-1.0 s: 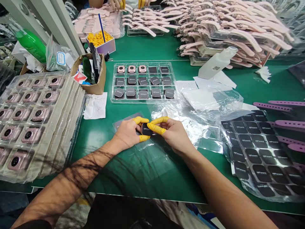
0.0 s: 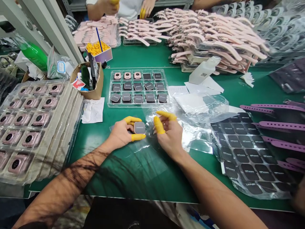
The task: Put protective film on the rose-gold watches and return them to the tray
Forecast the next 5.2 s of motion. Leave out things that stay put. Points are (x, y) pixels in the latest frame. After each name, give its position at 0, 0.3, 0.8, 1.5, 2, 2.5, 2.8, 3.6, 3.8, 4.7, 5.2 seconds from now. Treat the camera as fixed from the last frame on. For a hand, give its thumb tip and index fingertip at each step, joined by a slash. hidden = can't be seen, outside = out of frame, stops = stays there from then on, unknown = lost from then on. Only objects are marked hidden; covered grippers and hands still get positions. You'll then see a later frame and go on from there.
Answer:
rose-gold watch: (139, 128) (143, 104) (147, 76) stops
rose-gold watch: (137, 76) (137, 76) (137, 74) (143, 115) (139, 129) (136, 124) (133, 128) (136, 128) (136, 126) (132, 119) (142, 130)
small clear sheet of black films: (138, 148) (131, 139) (133, 137) (136, 146) (136, 146) (136, 146) (136, 146) (136, 146) (135, 148) (131, 147) (128, 155)
small white wipe: hidden hidden hidden hidden (157, 130) (158, 124) (138, 126) (153, 122) hidden hidden hidden
black protective film: hidden hidden hidden hidden hidden hidden hidden hidden hidden (136, 136) (144, 131)
left hand: (144, 136)/(140, 122) (145, 96)/(139, 86) (138, 74)/(138, 71) (151, 114)/(146, 114) (145, 128)/(144, 129) (143, 134)/(137, 118) (142, 136)/(141, 124) (141, 139)/(141, 124) unknown
right hand: (150, 123)/(150, 117) (131, 139)/(130, 132) (133, 138)/(133, 134) (159, 122)/(163, 112) (164, 125)/(161, 128) (163, 119)/(160, 118) (141, 126)/(140, 125) (153, 122)/(152, 115) (141, 139)/(139, 126) (140, 133)/(139, 133) (146, 129)/(149, 125)

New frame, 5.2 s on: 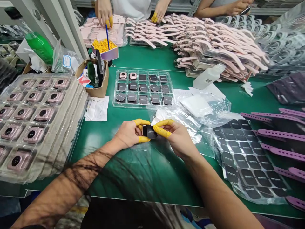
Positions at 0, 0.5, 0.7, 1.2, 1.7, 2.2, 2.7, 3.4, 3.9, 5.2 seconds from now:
rose-gold watch: (147, 131) (147, 132) (147, 132) (147, 132) (144, 102) (143, 77) stops
rose-gold watch: (133, 76) (133, 76) (133, 76) (133, 76) (133, 75) (133, 75) (147, 104) (142, 120) hidden (143, 123)
small clear sheet of black films: (133, 156) (133, 156) (133, 156) (133, 156) (136, 146) (137, 146) (135, 150) stops
small white wipe: hidden hidden hidden hidden hidden hidden hidden (178, 117) (148, 122) (167, 116)
left hand: (149, 141)/(150, 127) (149, 141)/(150, 128) (150, 141)/(150, 128) (150, 140)/(149, 127) (150, 89)/(146, 78) (140, 70)/(137, 67) (149, 100)/(147, 100) (152, 126)/(142, 116) unknown
right hand: (153, 130)/(155, 127) (149, 131)/(153, 128) (149, 131)/(152, 128) (152, 127)/(155, 124) (137, 141)/(132, 132) (139, 141)/(132, 134) (163, 128)/(165, 117) (174, 115)/(175, 111) (148, 127)/(148, 126) (160, 119)/(161, 115)

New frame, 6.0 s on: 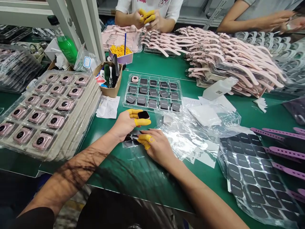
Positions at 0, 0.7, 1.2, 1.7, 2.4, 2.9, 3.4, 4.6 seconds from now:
rose-gold watch: (143, 115) (154, 132) (153, 133) (153, 131) (143, 76) (144, 79) stops
rose-gold watch: (134, 79) (134, 79) (134, 79) (134, 79) (135, 77) (135, 76) (157, 102) (151, 129)
small clear sheet of black films: (137, 148) (144, 154) (144, 154) (144, 154) (142, 144) (141, 144) stops
small white wipe: (167, 120) (167, 120) (167, 120) (167, 120) hidden hidden hidden (163, 124)
black protective film: (136, 138) (156, 133) (155, 133) (154, 131) hidden hidden hidden hidden
left hand: (151, 123)/(144, 114) (155, 141)/(155, 128) (153, 141)/(155, 131) (155, 140)/(154, 126) (144, 79)/(142, 70) (136, 78)/(137, 77) (162, 96)/(159, 99) (157, 141)/(153, 126)
right hand: (147, 141)/(136, 140) (160, 129)/(160, 129) (157, 132)/(158, 130) (164, 127)/(167, 124) (141, 144)/(138, 139) (142, 143)/(141, 144) (161, 136)/(158, 126) (161, 126)/(159, 126)

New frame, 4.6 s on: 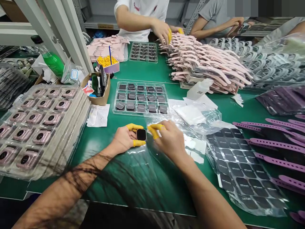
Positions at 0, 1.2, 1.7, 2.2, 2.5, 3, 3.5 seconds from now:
rose-gold watch: (141, 135) (124, 119) (135, 131) (141, 136) (141, 137) stops
small clear sheet of black films: (133, 153) (128, 158) (131, 157) (135, 150) stops
black protective film: hidden hidden (139, 150) (144, 138) (143, 139) stops
left hand: (147, 147)/(143, 131) (134, 129)/(127, 113) (142, 141)/(137, 126) (143, 147)/(143, 133) stops
right hand: (150, 131)/(149, 130) (130, 146)/(122, 145) (139, 151)/(137, 152) (146, 137)/(147, 137) (144, 139)/(145, 137) stops

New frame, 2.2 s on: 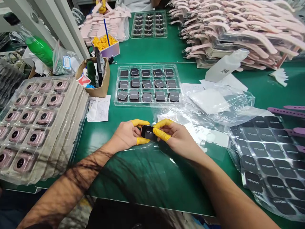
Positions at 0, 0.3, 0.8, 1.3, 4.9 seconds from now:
clear tray of rose-gold watches: (29, 122) (29, 122) (29, 122) (29, 122) (148, 83)
left hand: (149, 143)/(148, 127) (149, 144)/(150, 128) (149, 144)/(149, 129) (149, 145)/(149, 129) (136, 86)/(134, 84)
right hand: (153, 132)/(153, 132) (149, 135)/(151, 131) (149, 135)/(151, 131) (148, 134)/(150, 132) (183, 83)/(178, 85)

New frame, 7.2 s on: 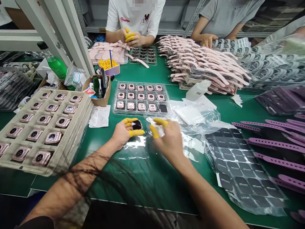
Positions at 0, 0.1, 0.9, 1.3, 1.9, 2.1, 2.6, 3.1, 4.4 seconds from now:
rose-gold watch: (136, 125) (133, 121) (131, 121) (131, 121) (130, 120) (129, 119) (142, 133) (144, 136) (144, 135)
black protective film: hidden hidden hidden hidden (138, 131) (137, 131) (145, 133) stops
left hand: (145, 134)/(138, 122) (142, 129)/(135, 120) (140, 129)/(132, 118) (140, 128)/(132, 118) (138, 125)/(131, 117) (137, 123)/(130, 117) (146, 141)/(145, 129) stops
right hand: (153, 127)/(154, 122) (143, 130)/(144, 123) (142, 131)/(142, 127) (145, 131)/(142, 131) (144, 130)/(139, 130) (144, 133)/(139, 134) (145, 128)/(149, 129) stops

